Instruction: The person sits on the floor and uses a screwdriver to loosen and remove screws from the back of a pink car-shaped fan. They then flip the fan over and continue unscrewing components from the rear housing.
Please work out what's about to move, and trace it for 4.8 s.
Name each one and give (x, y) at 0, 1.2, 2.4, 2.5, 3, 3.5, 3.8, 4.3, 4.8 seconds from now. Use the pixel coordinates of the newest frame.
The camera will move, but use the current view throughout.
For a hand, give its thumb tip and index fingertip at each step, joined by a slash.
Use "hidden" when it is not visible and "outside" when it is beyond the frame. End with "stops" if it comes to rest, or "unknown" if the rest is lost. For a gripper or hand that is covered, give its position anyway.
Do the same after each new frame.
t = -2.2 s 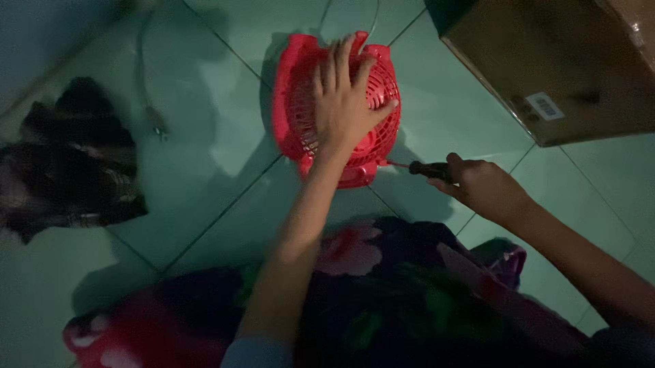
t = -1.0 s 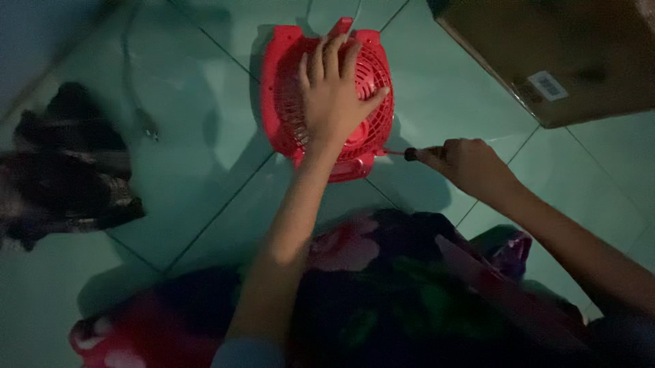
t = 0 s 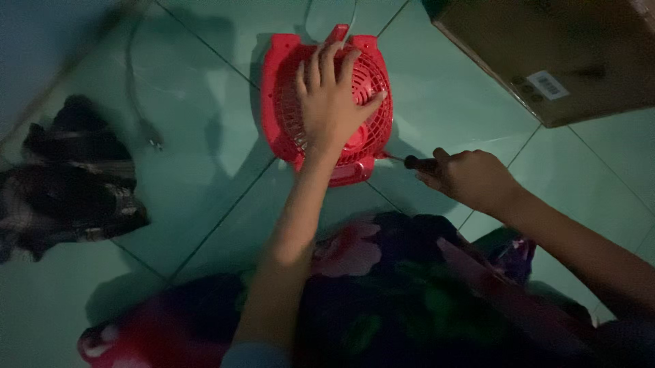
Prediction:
black-handled screwdriver: (424, 165) (426, 158) (430, 156) (427, 156) (420, 156) (429, 141) (435, 144) stops
left hand: (381, 94)/(352, 49) (385, 93)/(359, 43) (382, 92)/(351, 48) (384, 91)/(354, 46) (380, 91)/(349, 50) (383, 89)/(350, 46) (381, 89)/(350, 38) (381, 89)/(346, 31) (378, 88)/(342, 46)
right hand: (422, 180)/(443, 165) (436, 172)/(446, 155) (449, 169)/(453, 146) (444, 163)/(443, 147) (419, 172)/(437, 159) (444, 152)/(421, 137) (455, 157)/(438, 131) (453, 155)/(430, 140) (451, 149)/(429, 133)

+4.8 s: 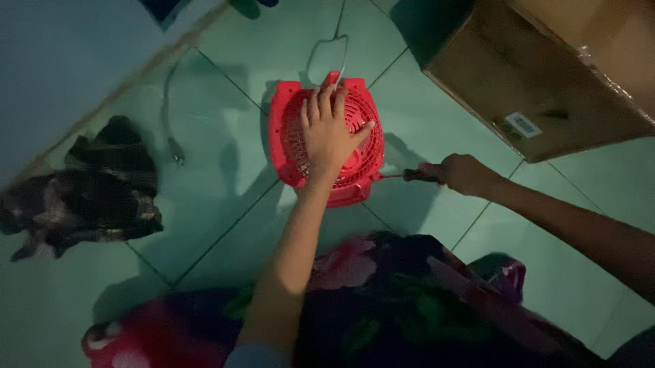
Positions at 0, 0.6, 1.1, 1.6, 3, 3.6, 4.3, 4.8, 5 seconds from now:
black-handled screwdriver: (421, 175) (414, 181) (417, 178) (407, 178) (417, 176) (415, 171) (414, 171) (412, 172) (416, 176)
left hand: (371, 122)/(340, 88) (369, 123)/(339, 89) (369, 126)/(341, 91) (371, 123)/(343, 89) (371, 129)/(360, 92) (369, 136)/(367, 122) (369, 136)/(362, 122) (371, 136)/(361, 114) (370, 135)/(364, 103)
right hand: (437, 178)/(418, 164) (416, 196)/(438, 187) (419, 187)/(443, 192) (402, 189)/(423, 173) (423, 187)/(428, 171) (426, 189)/(428, 161) (421, 183)/(428, 162) (412, 180)/(431, 167) (415, 182)/(435, 173)

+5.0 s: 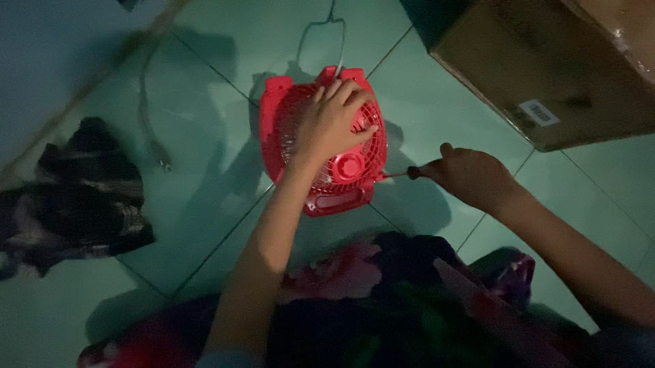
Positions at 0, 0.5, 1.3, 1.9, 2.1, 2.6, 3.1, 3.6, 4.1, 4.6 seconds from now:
black-handled screwdriver: (425, 171) (415, 181) (418, 176) (422, 177) (420, 176) (422, 170) (431, 178) (419, 166) (425, 181) (425, 165)
left hand: (374, 129)/(368, 93) (376, 127)/(367, 91) (374, 126)/(361, 96) (359, 109)/(365, 96) (357, 110)/(364, 94) (364, 100)/(361, 85) (370, 101)/(357, 84) (376, 110)/(355, 79) stops
right hand: (424, 178)/(445, 167) (415, 195)/(421, 176) (423, 190)/(429, 165) (430, 190)/(437, 169) (425, 191)/(435, 169) (412, 171)/(447, 182) (444, 189)/(443, 167) (412, 177)/(428, 155) (440, 196)/(444, 178) (432, 179)/(439, 152)

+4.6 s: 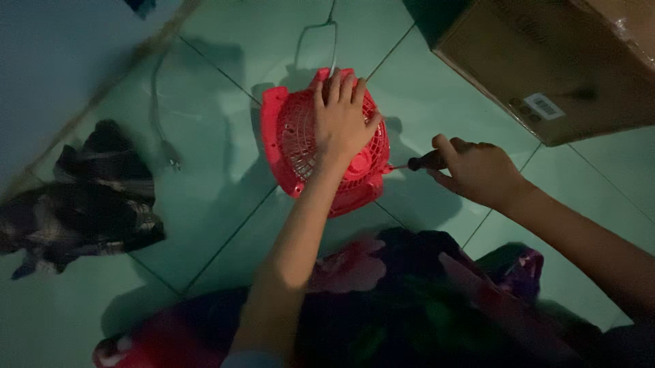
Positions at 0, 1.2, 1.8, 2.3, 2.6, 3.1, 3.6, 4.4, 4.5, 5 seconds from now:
left hand: (378, 112)/(358, 79) (380, 116)/(361, 86) (378, 114)/(360, 83) (361, 132)/(369, 105) (363, 152)/(363, 127) (364, 131)/(362, 119) (364, 125)/(360, 106) stops
right hand: (434, 175)/(441, 149) (428, 176)/(439, 161) (431, 172)/(434, 154) (428, 180)/(426, 148) (428, 172)/(429, 147) (414, 169)/(434, 154) (415, 176)/(429, 156) (417, 182)/(449, 177) (417, 179)/(446, 181) (430, 181)/(443, 154)

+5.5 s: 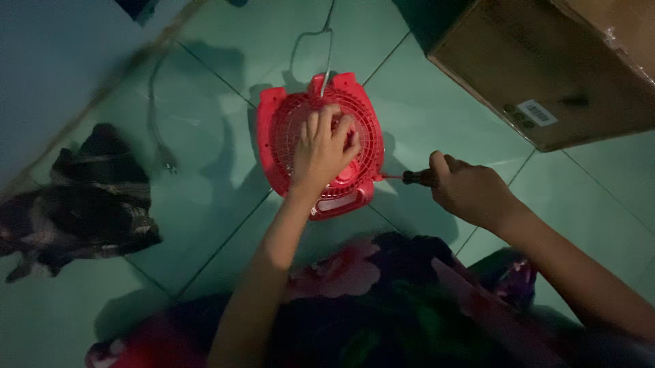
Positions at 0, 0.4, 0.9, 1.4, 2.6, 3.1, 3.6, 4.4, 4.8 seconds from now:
black-handled screwdriver: (422, 177) (417, 179) (410, 175) (418, 178) (407, 166) (417, 176) (420, 190) (418, 173) (424, 165)
left hand: (353, 135)/(345, 125) (349, 139)/(341, 131) (355, 135)/(352, 126) (355, 134)/(350, 118) (354, 133)/(354, 105) (357, 131)/(353, 109) (356, 135)/(352, 114) (353, 134)/(348, 112) (356, 122)/(349, 103)
right hand: (436, 186)/(441, 172) (414, 189)/(435, 174) (418, 188)/(426, 171) (429, 195)/(436, 172) (397, 163)/(422, 169) (423, 188)/(423, 162) (424, 198)/(434, 202) (444, 192)/(411, 171) (436, 167)/(456, 164)

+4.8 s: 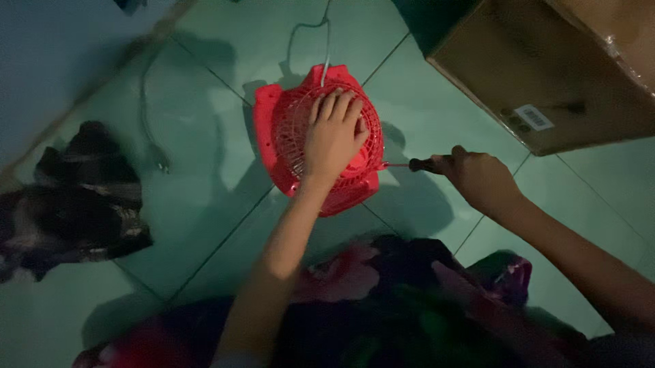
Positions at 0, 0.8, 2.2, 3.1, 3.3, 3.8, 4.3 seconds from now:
black-handled screwdriver: (428, 165) (425, 164) (413, 174) (419, 177) (418, 180) (418, 179) (424, 177)
right hand: (440, 167)/(460, 165) (430, 163)/(454, 159) (417, 185)/(426, 168) (429, 190)/(436, 169) (418, 190)/(446, 185) (426, 189)/(436, 175) (431, 195)/(440, 167)

